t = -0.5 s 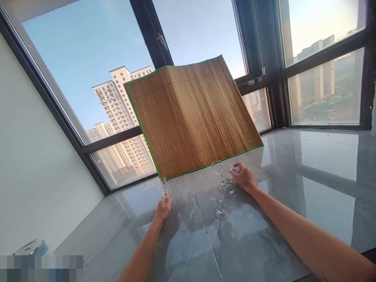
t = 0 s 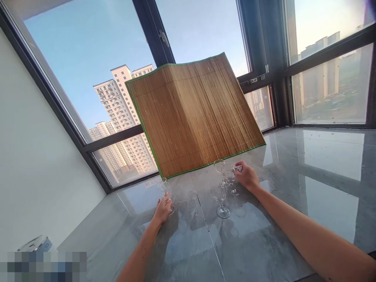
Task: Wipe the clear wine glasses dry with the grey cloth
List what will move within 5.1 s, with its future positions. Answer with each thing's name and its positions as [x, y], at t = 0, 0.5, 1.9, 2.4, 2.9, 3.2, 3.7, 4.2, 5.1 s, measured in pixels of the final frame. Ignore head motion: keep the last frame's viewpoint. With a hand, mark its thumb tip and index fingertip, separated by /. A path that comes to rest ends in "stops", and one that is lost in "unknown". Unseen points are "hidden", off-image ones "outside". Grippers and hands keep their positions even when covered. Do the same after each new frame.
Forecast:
clear wine glass: [221, 197] [221, 197] [221, 197] [219, 200] [178, 209] [161, 210] stops
clear wine glass: [222, 171] [222, 171] [222, 171] [222, 171] [222, 171] [222, 171] [222, 171] [222, 170] [199, 177]
left hand: [171, 201]/[173, 194] [172, 205]/[173, 198] [163, 213]/[159, 217] [223, 206]/[217, 196] [186, 216]/[184, 216] [169, 215]/[166, 217] [186, 230]/[176, 238] [239, 187]/[229, 180] [205, 189]/[208, 186]

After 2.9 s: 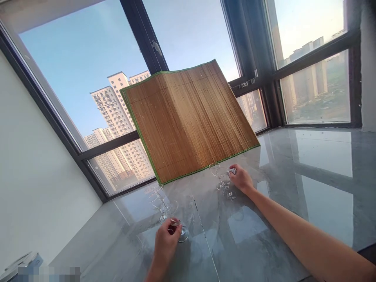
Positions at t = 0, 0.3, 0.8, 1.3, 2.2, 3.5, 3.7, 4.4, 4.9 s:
clear wine glass: [175, 216] [158, 217] [157, 220] [157, 220] [157, 220] [157, 220] [157, 220] [158, 217] [209, 185]
clear wine glass: [217, 175] [217, 175] [217, 175] [218, 174] [196, 181] [174, 193] stops
left hand: [183, 223]/[181, 223] [165, 223]/[163, 225] [182, 237]/[173, 247] [235, 190]/[225, 183] [202, 193]/[205, 190] [183, 204]/[179, 200] unknown

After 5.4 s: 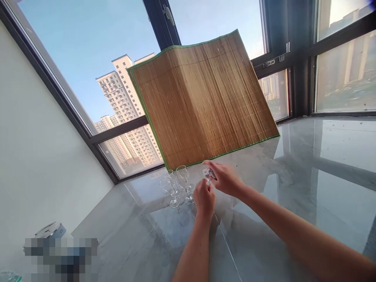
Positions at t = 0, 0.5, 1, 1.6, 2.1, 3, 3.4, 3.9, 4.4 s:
grey cloth: [209, 173] [226, 162] [226, 170] [228, 172] [215, 178] [215, 184] [216, 187] [215, 187] [225, 174]
clear wine glass: [207, 177] [213, 173] [216, 177] [216, 177] [197, 169] [204, 172] [207, 175] [209, 173] [220, 168]
left hand: [207, 186]/[210, 184] [208, 185]/[209, 181] [208, 186]/[211, 181] [212, 185]/[214, 183] [204, 176]/[207, 180] [213, 187]/[212, 178] [214, 192]/[212, 182] [213, 191]/[214, 184] [198, 187]/[200, 188]
right hand: [211, 174]/[204, 164] [224, 162]/[224, 154] [222, 168]/[221, 163] [223, 165]/[219, 164] [214, 171]/[214, 169] [212, 178]/[209, 169] [212, 180]/[210, 173] [212, 182]/[210, 174] [219, 171]/[224, 162]

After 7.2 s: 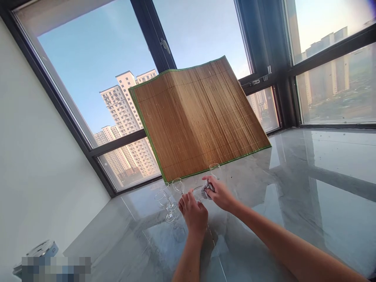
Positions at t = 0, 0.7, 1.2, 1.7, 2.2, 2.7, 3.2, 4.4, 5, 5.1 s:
grey cloth: [208, 190] [202, 191] [203, 193] [207, 195] [202, 200] [195, 202] [206, 185] [226, 161] [221, 167] [218, 169]
clear wine glass: [199, 193] [196, 193] [197, 194] [201, 196] [200, 200] [192, 201] [203, 189] [210, 201] [222, 189] [224, 187]
left hand: [196, 204]/[193, 191] [195, 204]/[192, 193] [196, 206]/[194, 194] [199, 208]/[198, 194] [196, 207]/[196, 195] [194, 201]/[187, 192] [204, 200]/[201, 194] [214, 200]/[209, 192] unknown
right hand: [207, 189]/[202, 181] [203, 194]/[197, 182] [205, 192]/[198, 178] [209, 188]/[204, 175] [206, 199]/[197, 184] [203, 202]/[192, 184] [212, 177]/[208, 167] [231, 161]/[233, 148] [228, 164]/[228, 149] [227, 165]/[225, 151]

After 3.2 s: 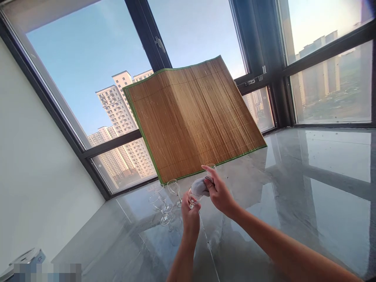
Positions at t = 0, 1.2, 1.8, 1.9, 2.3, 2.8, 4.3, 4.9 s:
grey cloth: [200, 187] [221, 162] [216, 168] [213, 170] [208, 181] [201, 186] [201, 189] [203, 186]
clear wine glass: [159, 205] [159, 205] [159, 205] [159, 205] [159, 205] [159, 205] [190, 192] [190, 196]
clear wine glass: [197, 191] [205, 203] [218, 191] [219, 189] [220, 185] [221, 181] stops
left hand: [198, 202]/[196, 196] [210, 202]/[204, 194] unknown
right hand: [206, 179]/[202, 168] [226, 162]/[228, 148] [223, 164]/[223, 149] [222, 166]/[220, 151] [216, 171]/[211, 159] [201, 189]/[195, 176] [200, 189]/[192, 178] [204, 183]/[197, 175]

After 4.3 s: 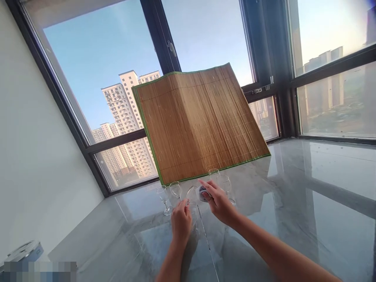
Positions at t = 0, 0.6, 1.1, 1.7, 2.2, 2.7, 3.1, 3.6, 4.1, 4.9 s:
grey cloth: [205, 193] [207, 191] [205, 198] [214, 183] [210, 187] [202, 199] [202, 201] [204, 197] stops
clear wine glass: [193, 196] [194, 200] [195, 202] [193, 191] [202, 184] stops
clear wine glass: [176, 192] [176, 192] [176, 192] [176, 192] [176, 192] [176, 192] [175, 193] [193, 198] [185, 201] [178, 198]
left hand: [186, 206]/[190, 201] [187, 203]/[192, 199] [189, 206]/[195, 207] [201, 196]/[201, 199] [210, 189]/[209, 190] [182, 201]/[175, 195] [183, 199]/[180, 196] [194, 205]/[200, 199] [190, 205]/[191, 197] [187, 201]/[186, 197]
right hand: [204, 193]/[196, 181] [208, 187]/[201, 178] [201, 193]/[196, 184] [215, 181]/[214, 165] [211, 187]/[208, 171] [202, 199]/[200, 179] [203, 200]/[203, 177] [207, 196]/[202, 180] [203, 197]/[201, 183] [206, 193]/[204, 180]

